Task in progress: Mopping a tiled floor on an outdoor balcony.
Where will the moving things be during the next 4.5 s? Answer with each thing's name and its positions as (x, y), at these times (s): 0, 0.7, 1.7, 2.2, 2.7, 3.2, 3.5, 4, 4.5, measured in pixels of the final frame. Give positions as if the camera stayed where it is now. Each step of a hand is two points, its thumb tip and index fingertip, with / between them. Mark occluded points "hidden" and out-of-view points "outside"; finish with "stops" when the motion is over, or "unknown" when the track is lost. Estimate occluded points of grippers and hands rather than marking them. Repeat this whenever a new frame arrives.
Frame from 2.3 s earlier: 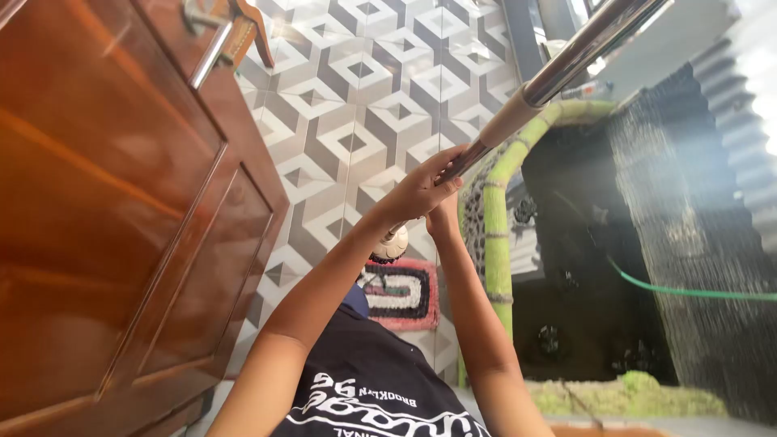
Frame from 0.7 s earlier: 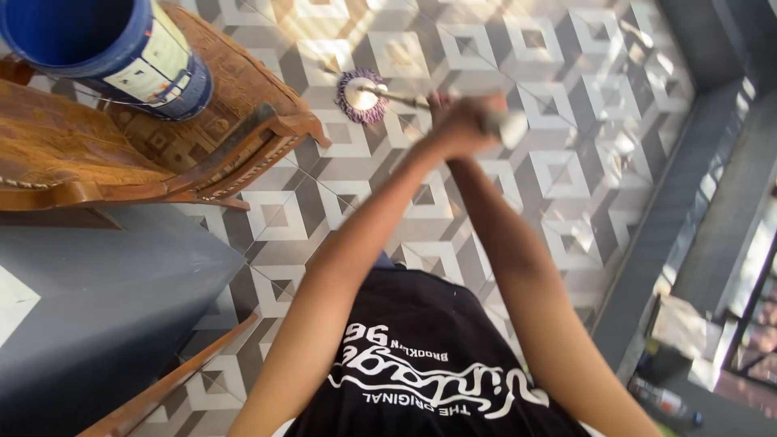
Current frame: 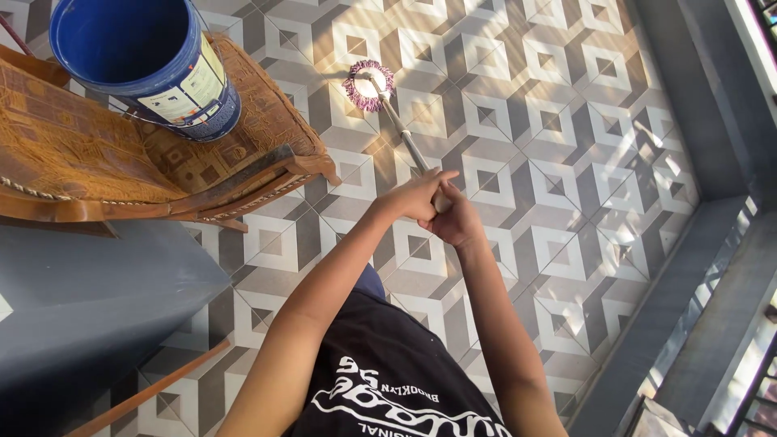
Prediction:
spin mop with purple head: (403, 132) (362, 13) outside outside outside outside outside outside outside
left hand: (433, 205)/(447, 171) (394, 101)/(403, 78) outside outside outside outside outside outside outside
right hand: (447, 179)/(430, 179) (403, 87)/(394, 92) outside outside outside outside outside outside outside

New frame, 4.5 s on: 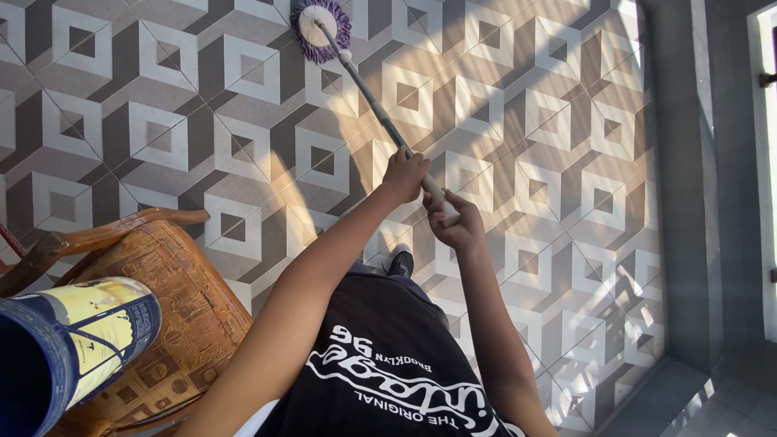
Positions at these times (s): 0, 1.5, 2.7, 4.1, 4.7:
spin mop with purple head: (379, 113) outside outside (196, 72) (86, 14)
left hand: (416, 181)/(426, 164) (387, 88)/(400, 50) outside (278, 65)/(260, 64) (203, 3)/outside
right hand: (447, 188)/(429, 188) (415, 73)/(406, 75) outside (275, 33)/(258, 49) outside

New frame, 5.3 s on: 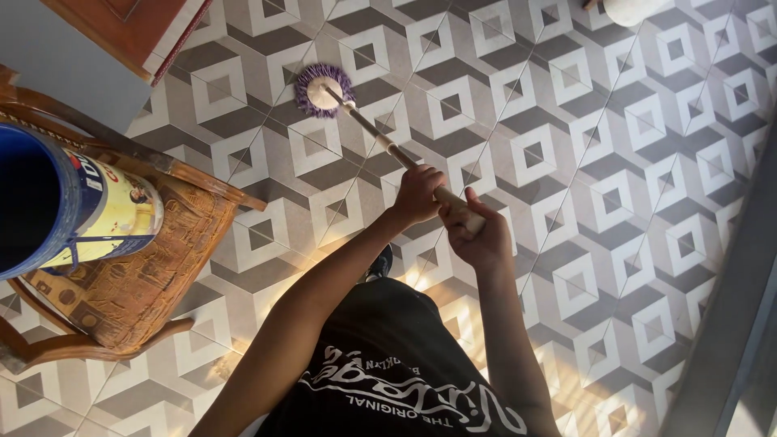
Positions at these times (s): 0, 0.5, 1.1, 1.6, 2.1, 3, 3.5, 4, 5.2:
spin mop with purple head: (380, 138) (361, 84) outside outside outside outside outside (418, 18) (335, 142)
left hand: (440, 200)/(436, 186) (402, 163)/(408, 133) (373, 19)/(365, 14) outside outside (428, 31)/(432, 11) (416, 43)/(417, 32) (456, 70)/(438, 67) (369, 211)/(364, 202)
right hand: (466, 199)/(459, 187) (422, 154)/(423, 142) outside outside outside (440, 12)/(436, 14) (411, 34)/(414, 30) (454, 58)/(443, 53) (365, 219)/(362, 203)

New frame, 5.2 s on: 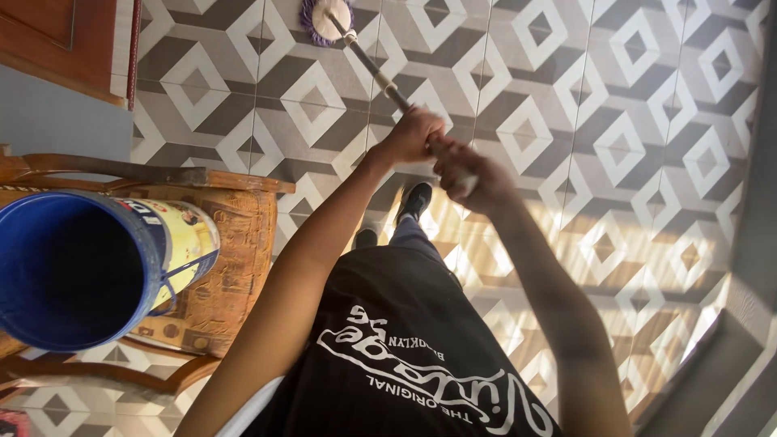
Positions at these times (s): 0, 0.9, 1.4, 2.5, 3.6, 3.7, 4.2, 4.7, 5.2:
spin mop with purple head: (385, 84) (473, 229) (472, 199) (481, 62) outside outside outside outside outside
left hand: (439, 145)/(432, 138) (537, 291)/(523, 277) (472, 268)/(481, 258) (508, 134)/(495, 130) (571, 18)/outside outside outside outside outside
right hand: (452, 153)/(439, 138) (563, 304)/(548, 298) (480, 284)/(478, 277) (519, 137)/(508, 127) outside outside outside outside outside

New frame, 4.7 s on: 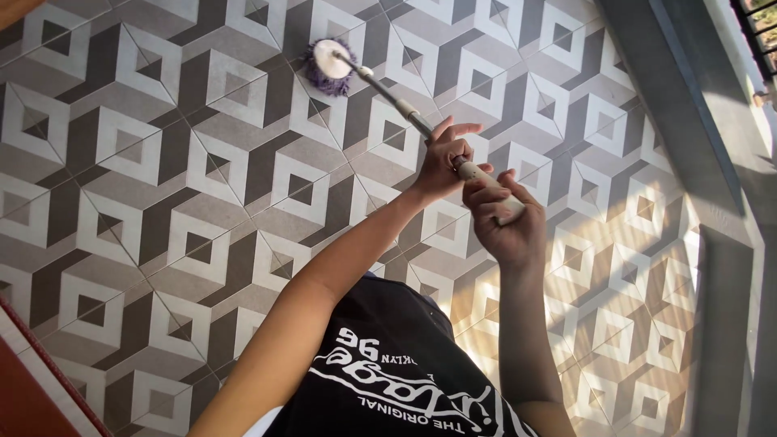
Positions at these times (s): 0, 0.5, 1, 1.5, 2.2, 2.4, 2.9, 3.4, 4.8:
spin mop with purple head: (406, 110) (395, 89) (424, 137) (534, 309) (540, 316) (517, 258) (524, 168) (536, 95) outside
left hand: (485, 167)/(457, 163) (421, 170)/(425, 159) (430, 215)/(437, 197) (570, 390)/(566, 375) (565, 375)/(555, 368) (532, 318)/(518, 314) (538, 241)/(537, 231) (539, 179)/(552, 163) outside
right hand: (500, 174)/(484, 169) (442, 179)/(435, 175) (439, 226)/(436, 209) (618, 430)/(617, 419) (599, 430)/(597, 410) (533, 354)/(535, 333) (568, 257)/(562, 243) (571, 181)/(567, 172) outside

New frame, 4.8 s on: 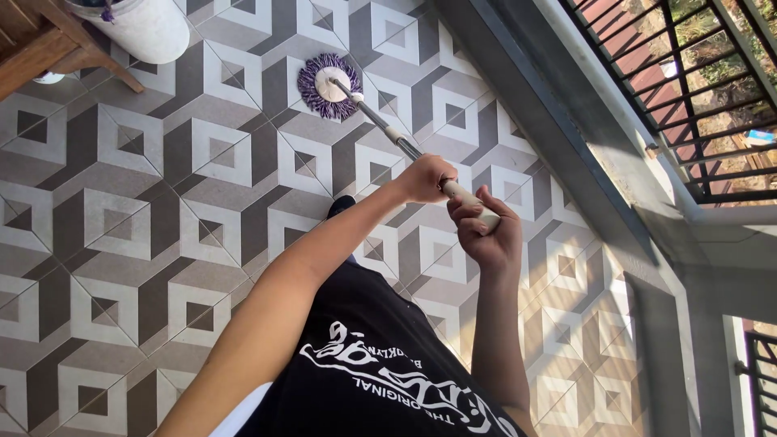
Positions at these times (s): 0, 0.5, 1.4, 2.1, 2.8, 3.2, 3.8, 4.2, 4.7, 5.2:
spin mop with purple head: (392, 134) (360, 12) outside outside (528, 80) (529, 178) (580, 292) (595, 372) (567, 415) outside
left hand: (455, 189)/(439, 183) (397, 93)/(402, 80) (472, 44)/(462, 36) (539, 54)/(538, 43) (549, 137)/(547, 131) (558, 225)/(550, 225) (607, 322)/(593, 320) (626, 422)/(629, 406) outside outside
right hand: (481, 190)/(464, 187) (416, 86)/(403, 89) (494, 34)/(485, 35) (566, 46)/(556, 45) (579, 135)/(574, 134) (569, 245)/(560, 231) (637, 349)/(617, 327) outside/(641, 431) outside outside

